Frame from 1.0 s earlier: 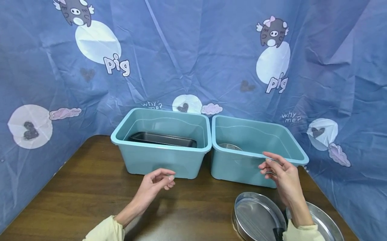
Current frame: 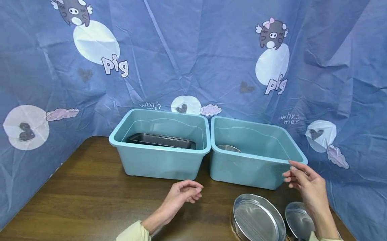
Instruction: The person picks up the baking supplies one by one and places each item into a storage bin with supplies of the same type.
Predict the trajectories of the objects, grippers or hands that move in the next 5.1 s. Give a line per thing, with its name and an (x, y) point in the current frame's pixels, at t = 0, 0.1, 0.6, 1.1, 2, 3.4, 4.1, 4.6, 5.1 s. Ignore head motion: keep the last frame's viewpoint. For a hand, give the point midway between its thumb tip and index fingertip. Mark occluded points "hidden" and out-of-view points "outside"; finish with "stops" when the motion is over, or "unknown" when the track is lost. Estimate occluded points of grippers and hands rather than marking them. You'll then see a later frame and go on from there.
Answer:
left hand: (199, 185) (201, 186) (207, 188) (211, 188) (220, 194) (233, 203) stops
right hand: (281, 161) (285, 162) (294, 162) (301, 159) (295, 152) stops

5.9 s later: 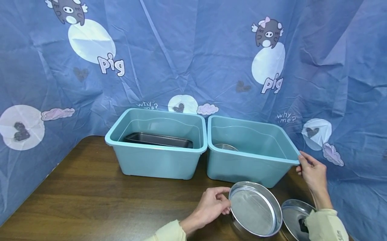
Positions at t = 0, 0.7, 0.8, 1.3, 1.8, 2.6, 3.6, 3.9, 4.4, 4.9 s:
round steel flour sieve: (255, 210) (254, 204) (255, 202) (258, 196) (265, 192) (267, 178) (266, 161) (264, 155) (265, 148) (262, 141)
left hand: (228, 193) (228, 187) (227, 185) (230, 179) (235, 175) (237, 162) (236, 149) (234, 145) (235, 141) (234, 136)

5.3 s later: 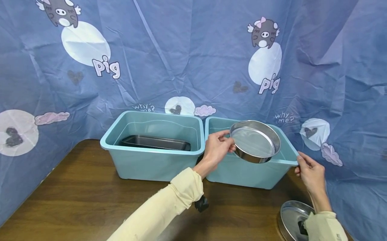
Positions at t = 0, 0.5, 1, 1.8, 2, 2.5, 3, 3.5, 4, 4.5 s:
round steel flour sieve: (255, 141) (252, 137) (248, 134) (231, 148) stops
left hand: (229, 135) (227, 132) (225, 130) (228, 132) (230, 134) (239, 146) (242, 164) (244, 177) (249, 186) (253, 194)

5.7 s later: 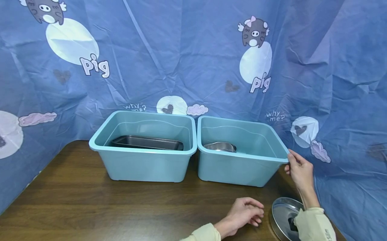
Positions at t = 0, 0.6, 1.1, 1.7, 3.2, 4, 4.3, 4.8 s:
round steel flour sieve: (292, 220) (292, 220) (292, 220) (293, 219) (292, 220) (285, 216) (282, 216) (275, 212)
left hand: (259, 206) (265, 208) (267, 207) (272, 206) (268, 206) (260, 202) (257, 201) (250, 197)

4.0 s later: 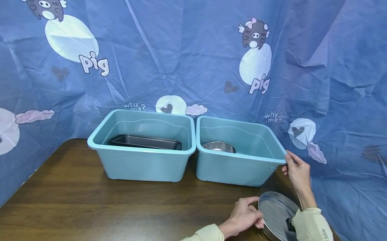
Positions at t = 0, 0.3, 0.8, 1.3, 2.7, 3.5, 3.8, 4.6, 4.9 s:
round steel flour sieve: (282, 216) (279, 216) (273, 212) (267, 210) (261, 206) (260, 200) (261, 199) (263, 192) (264, 191)
left hand: (258, 202) (254, 201) (248, 197) (242, 196) (235, 191) (234, 186) (235, 185) (235, 178) (236, 177)

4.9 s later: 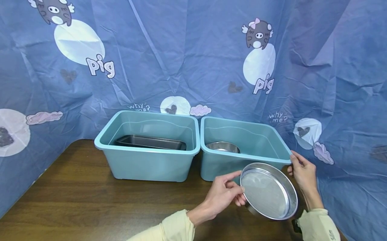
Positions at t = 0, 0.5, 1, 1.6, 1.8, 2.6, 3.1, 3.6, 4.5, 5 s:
round steel flour sieve: (269, 191) (270, 187) (268, 182) (270, 176) (270, 172) (260, 154) (254, 146) (248, 141) (243, 135) (240, 134)
left hand: (241, 177) (241, 173) (240, 169) (241, 164) (240, 160) (232, 146) (228, 140) (224, 135) (221, 131) (218, 130)

